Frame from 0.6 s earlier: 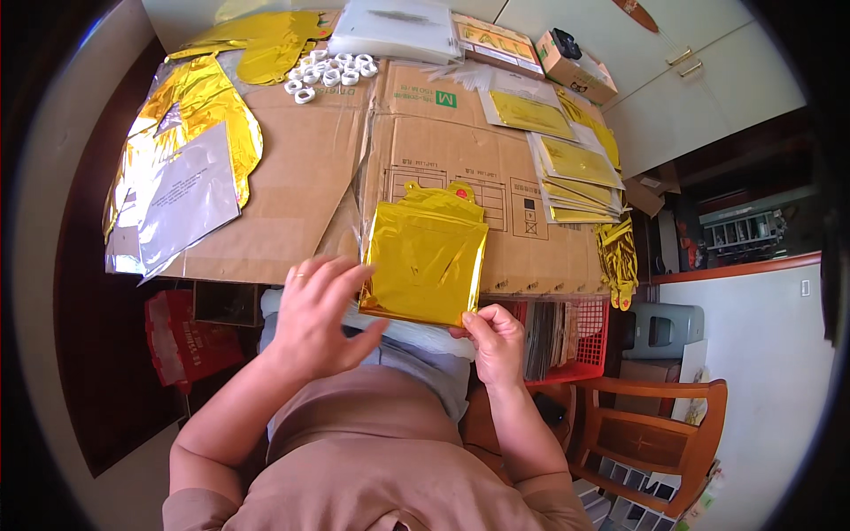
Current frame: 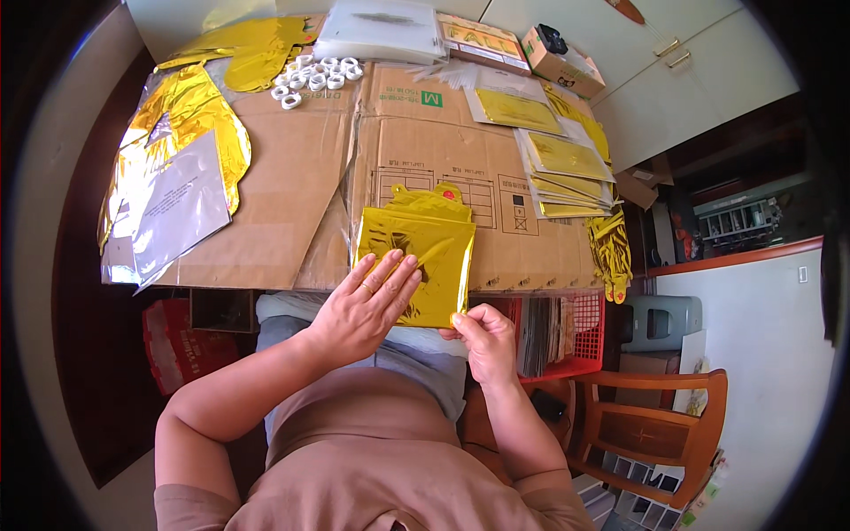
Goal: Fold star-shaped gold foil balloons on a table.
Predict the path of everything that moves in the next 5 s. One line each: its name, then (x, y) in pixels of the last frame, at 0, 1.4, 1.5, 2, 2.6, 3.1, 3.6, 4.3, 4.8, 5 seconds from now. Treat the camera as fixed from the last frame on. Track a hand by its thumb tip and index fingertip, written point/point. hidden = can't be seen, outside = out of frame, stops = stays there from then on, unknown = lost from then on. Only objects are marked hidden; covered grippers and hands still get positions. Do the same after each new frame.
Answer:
folded gold foil balloon: (417, 260) (419, 261) (418, 260) (418, 261) (424, 214) (439, 223) (436, 225) (434, 222) (438, 222) (431, 234)
left hand: (391, 311)/(414, 272) (431, 288)/(435, 225) (430, 288)/(434, 226) (429, 290)/(436, 230) (430, 231)/(430, 176) (448, 240)/(451, 187) (440, 237)/(452, 182) (430, 262)/(424, 193) (423, 252)/(424, 184) (377, 298)/(375, 295)
right hand: (455, 315)/(456, 322) (456, 308)/(445, 315) (455, 309)/(446, 317) (453, 292)/(441, 301) (460, 228)/(452, 235) (501, 235)/(507, 224) (440, 236)/(472, 191) (453, 238)/(484, 192) (467, 218)/(469, 183) (466, 227)/(468, 202)

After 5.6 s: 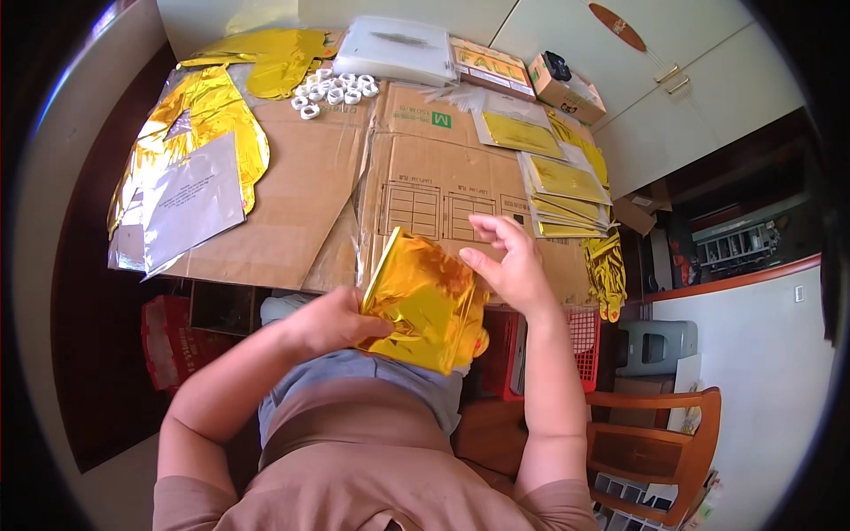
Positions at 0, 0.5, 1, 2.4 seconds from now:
folded gold foil balloon: (425, 300) (438, 233) (442, 228) (437, 233)
left hand: (385, 331)/(389, 330) (403, 195)/(406, 193) (406, 183)/(401, 145) (400, 248)/(407, 180)
right hand: (463, 250)/(472, 221) (475, 237)/(469, 239) (481, 238)/(480, 232) (457, 217)/(478, 186)

